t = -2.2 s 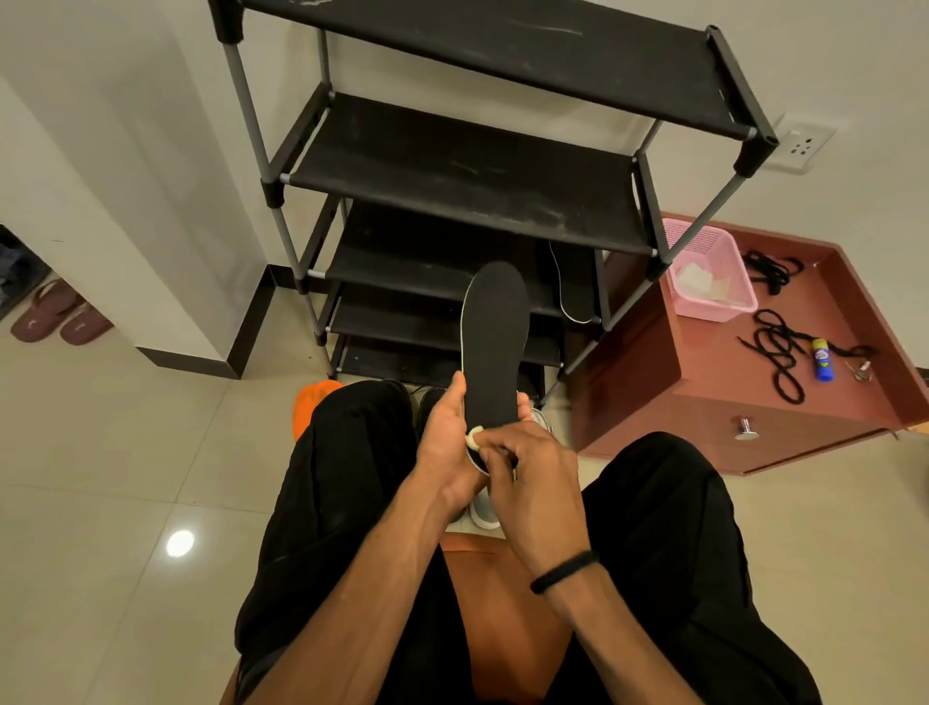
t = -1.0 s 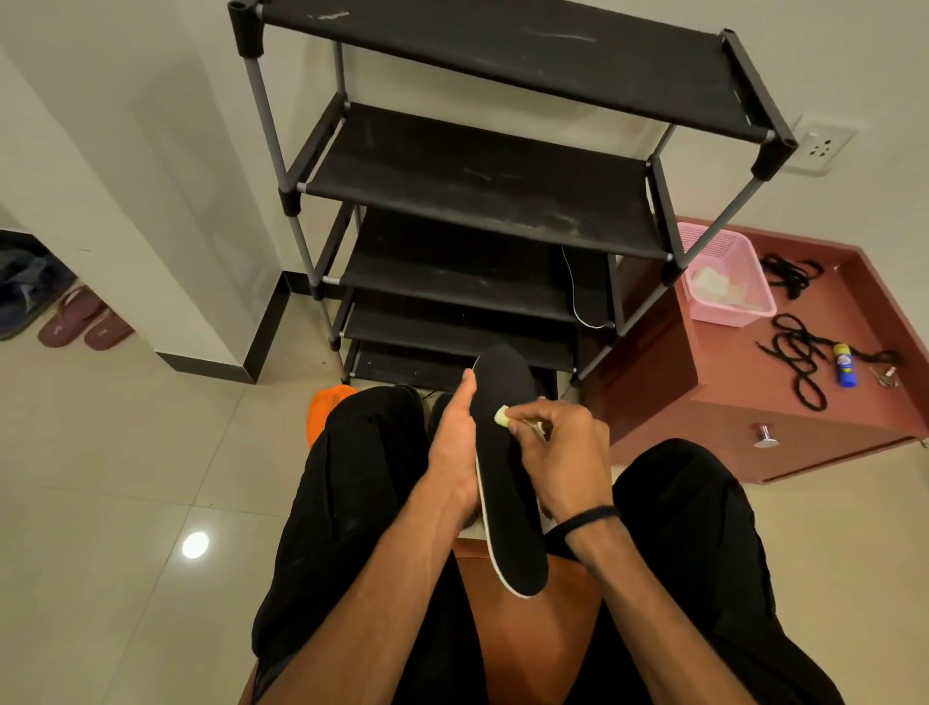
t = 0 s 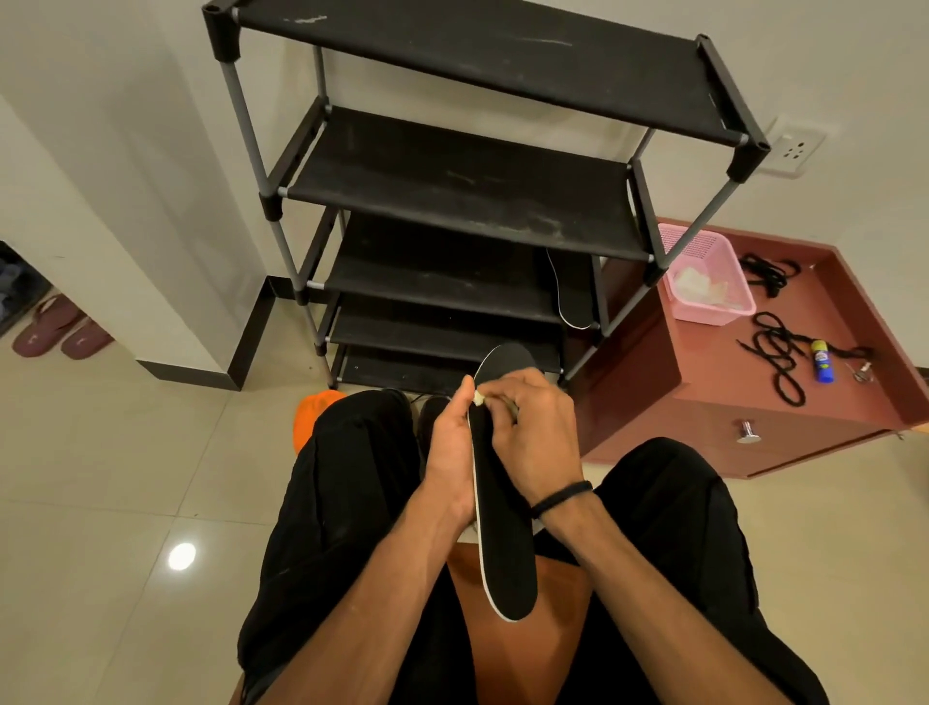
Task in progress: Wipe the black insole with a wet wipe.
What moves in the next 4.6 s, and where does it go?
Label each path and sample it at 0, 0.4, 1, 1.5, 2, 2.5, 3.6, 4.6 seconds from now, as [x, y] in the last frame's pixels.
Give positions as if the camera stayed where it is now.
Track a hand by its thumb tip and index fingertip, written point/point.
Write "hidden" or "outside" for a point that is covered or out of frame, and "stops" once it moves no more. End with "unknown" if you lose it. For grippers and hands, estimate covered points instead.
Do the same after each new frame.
black insole: [502, 487] [496, 472] [471, 446] [481, 449] [489, 462] [460, 439] [487, 421] [518, 278]
wet wipe: [479, 397] [504, 339] [444, 459] [509, 398] [495, 412] [493, 566] [564, 532] [542, 326]
left hand: [471, 385]/[522, 397] [474, 378]/[518, 389] [432, 366]/[489, 374] [436, 364]/[502, 372] [461, 361]/[517, 382] [410, 362]/[464, 367] [430, 353]/[499, 366] [508, 312]/[511, 312]
right hand: [498, 400]/[478, 394] [516, 342]/[503, 335] [455, 461]/[443, 455] [522, 407]/[513, 394] [515, 421]/[494, 413] [491, 558]/[489, 539] [536, 507]/[527, 497] [529, 307]/[530, 307]

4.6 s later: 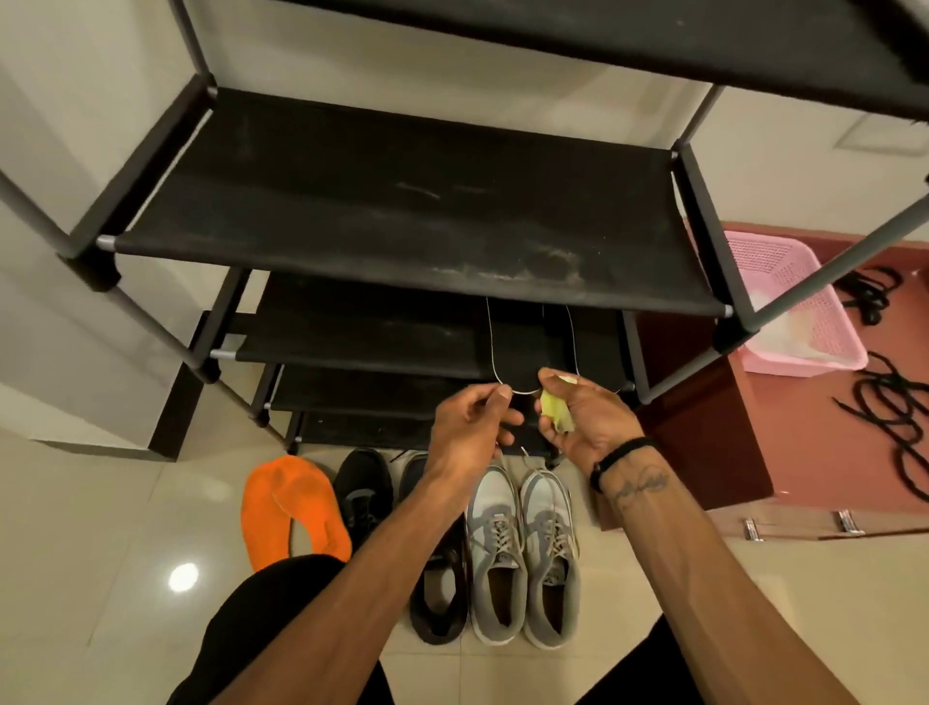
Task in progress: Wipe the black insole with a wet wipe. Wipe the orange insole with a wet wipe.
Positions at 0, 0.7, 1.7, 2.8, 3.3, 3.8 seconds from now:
wet wipe: [556, 406] [556, 451] [557, 685] [537, 656] [539, 687] [525, 703]
left hand: [504, 389]/[508, 388] [524, 398]/[523, 415] [552, 686]/[538, 641] [503, 648]/[506, 627] [521, 657]/[529, 636] [514, 652]/[506, 625]
right hand: [535, 377]/[537, 376] [573, 440]/[550, 433] outside/[573, 659] [576, 645]/[570, 645] [575, 667]/[560, 640] [575, 641]/[560, 610]

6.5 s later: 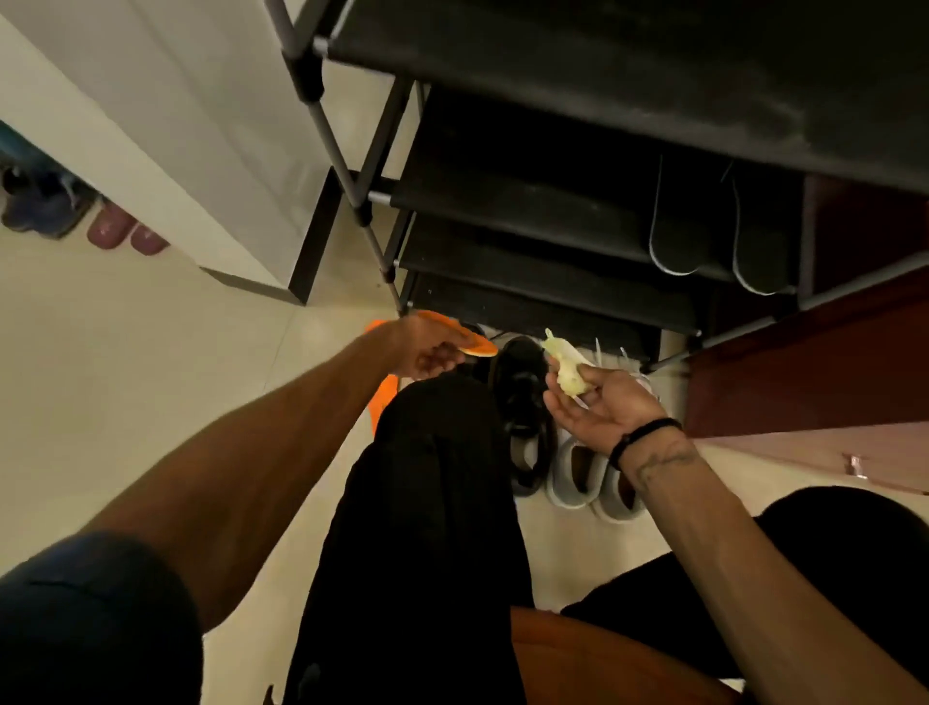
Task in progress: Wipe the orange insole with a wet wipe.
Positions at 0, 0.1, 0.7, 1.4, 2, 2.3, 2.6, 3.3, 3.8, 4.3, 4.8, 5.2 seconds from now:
wet wipe: [568, 365] [591, 360] [722, 463] [682, 502] [750, 398] [595, 376] [697, 392] [613, 423] [649, 435] [587, 372] [581, 402] [538, 463]
orange insole: [454, 333] [474, 314] [654, 420] [586, 447] [600, 507] [597, 543] [613, 553] [613, 562] [607, 557] [595, 562] [604, 569] [570, 532]
left hand: [472, 348]/[461, 350] [479, 335]/[472, 335] [665, 488]/[625, 471] [566, 395]/[603, 408] [495, 354]/[629, 365] [546, 364]/[622, 389] [568, 365]/[658, 406] [578, 375]/[670, 421] [586, 374]/[670, 427] [586, 373]/[658, 410] [569, 376]/[655, 396] [518, 360]/[587, 333]
right hand: [574, 371]/[555, 365] [597, 370]/[579, 363] [717, 475]/[690, 461] [691, 515]/[663, 486] [793, 404]/[768, 389] [602, 424]/[589, 382] [724, 374]/[694, 376] [625, 415]/[631, 405] [655, 417]/[666, 401] [626, 392]/[585, 364] [621, 427]/[577, 408] [587, 487]/[534, 452]

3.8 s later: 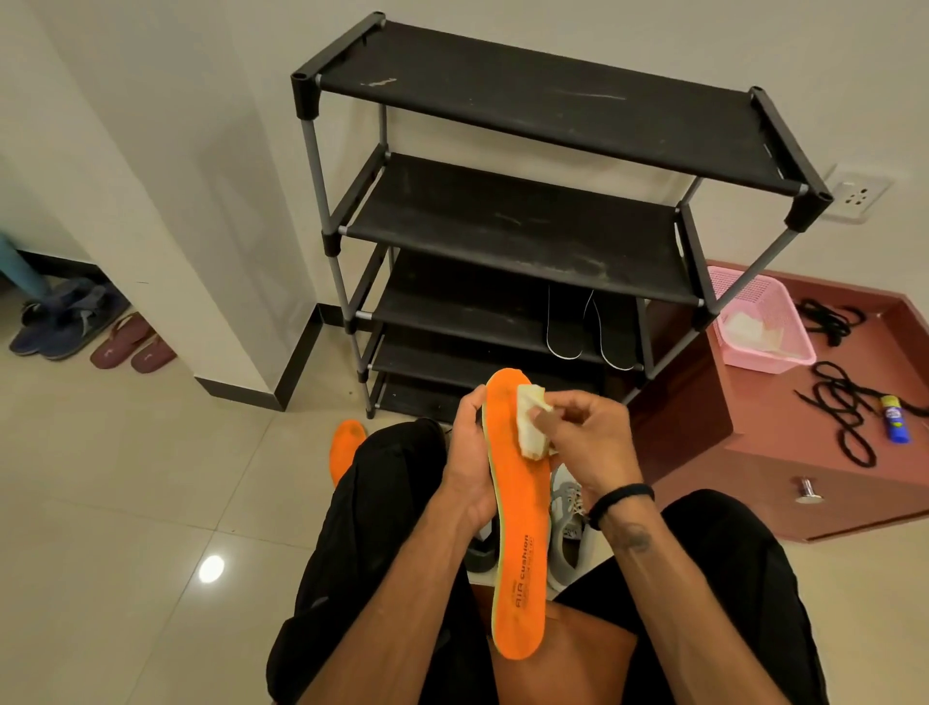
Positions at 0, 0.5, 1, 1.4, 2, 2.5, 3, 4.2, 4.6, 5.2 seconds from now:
wet wipe: [531, 420] [493, 386] [491, 402] [469, 438] [489, 385] [501, 405] [502, 459] [533, 431] [503, 469] [496, 491]
orange insole: [520, 509] [514, 516] [520, 521] [498, 507] [511, 517] [521, 521] [513, 513] [525, 465] [518, 449] [509, 453]
left hand: [495, 392]/[544, 417] [495, 392]/[538, 411] [486, 396]/[535, 402] [456, 391]/[496, 375] [486, 392]/[536, 405] [488, 399]/[544, 409] [476, 388]/[529, 392] [481, 401]/[554, 425] [462, 399]/[540, 407] [457, 395]/[528, 408]
right hand: [533, 408]/[537, 399] [514, 394]/[492, 382] [514, 414]/[490, 407] [498, 447]/[467, 433] [511, 400]/[494, 391] [519, 419]/[506, 412] [525, 472]/[504, 460] [547, 441]/[527, 427] [522, 481]/[497, 469] [528, 505]/[496, 496]

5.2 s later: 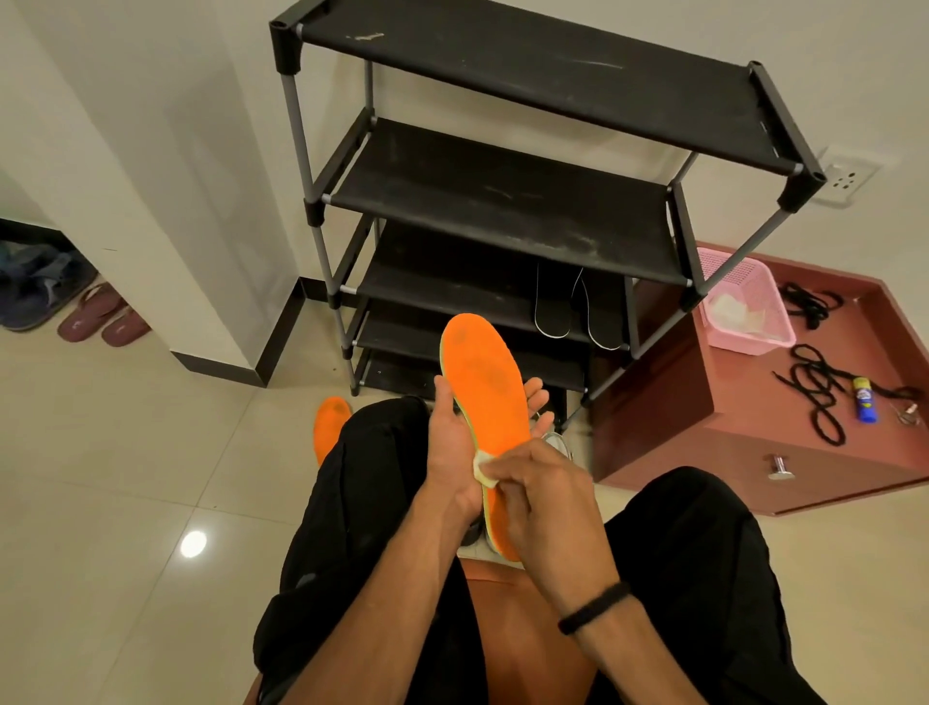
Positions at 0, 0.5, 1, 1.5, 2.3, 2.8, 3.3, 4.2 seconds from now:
wet wipe: [483, 468] [500, 432] [508, 368] [496, 439] [483, 416] [481, 439] [513, 407] [486, 444]
orange insole: [496, 430] [498, 420] [514, 425] [514, 422] [506, 400] [484, 390] [510, 382] [490, 353]
left hand: [445, 372]/[516, 386] [441, 379]/[517, 386] [473, 382]/[529, 388] [466, 382]/[533, 397] [469, 386]/[528, 403] [458, 376]/[515, 384] [478, 381]/[540, 392] [454, 375]/[510, 376]
right hand: [515, 482]/[483, 472] [520, 447]/[501, 434] [522, 377]/[506, 365] [517, 453]/[493, 441] [506, 428]/[482, 416] [496, 447]/[477, 438] [522, 428]/[514, 412] [499, 455]/[479, 439]

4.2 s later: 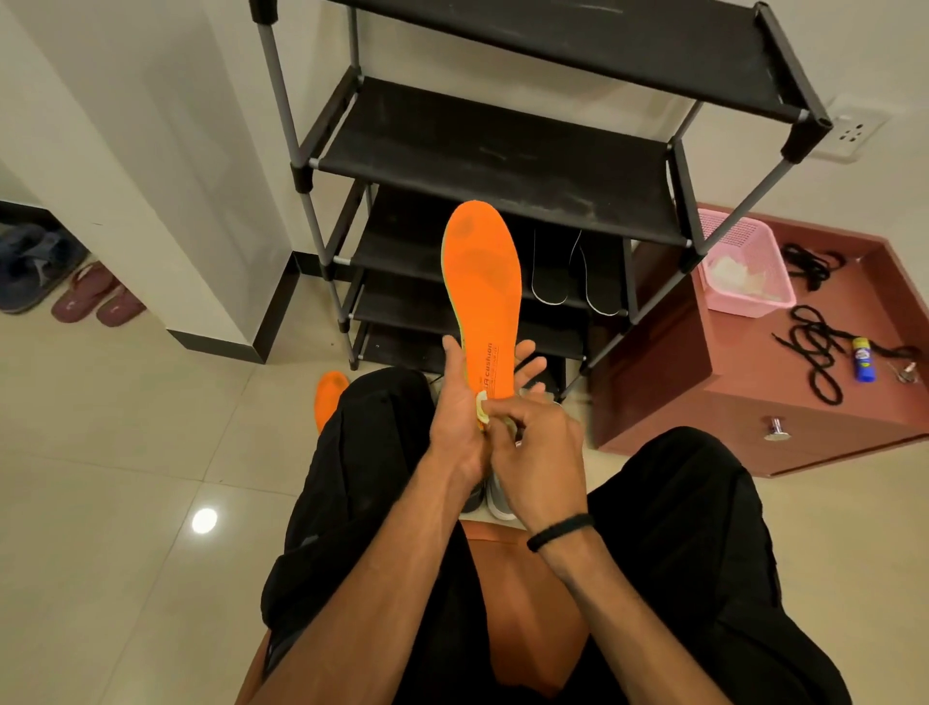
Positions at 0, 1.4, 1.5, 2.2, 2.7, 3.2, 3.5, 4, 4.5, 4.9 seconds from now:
wet wipe: [483, 407] [484, 365] [474, 397] [505, 408] [516, 387] [560, 400] [557, 387] [589, 360] [490, 354] [480, 394]
orange insole: [486, 317] [495, 308] [477, 309] [464, 310] [472, 319] [501, 323] [488, 319] [523, 330] [493, 346] [483, 359]
left hand: [450, 340]/[507, 341] [488, 347]/[533, 354] [465, 343]/[514, 344] [447, 350]/[501, 345] [461, 334]/[521, 343] [546, 375]/[544, 367] [538, 370]/[533, 363] [496, 346]/[550, 366] [448, 330]/[515, 345] [448, 336]/[508, 337]
right hand: [496, 417]/[476, 402] [505, 379]/[488, 370] [498, 406]/[476, 400] [523, 423]/[504, 411] [521, 385]/[514, 366] [557, 385]/[550, 379] [554, 397]/[550, 384] [597, 349]/[606, 334] [508, 364]/[491, 351] [496, 401]/[474, 392]

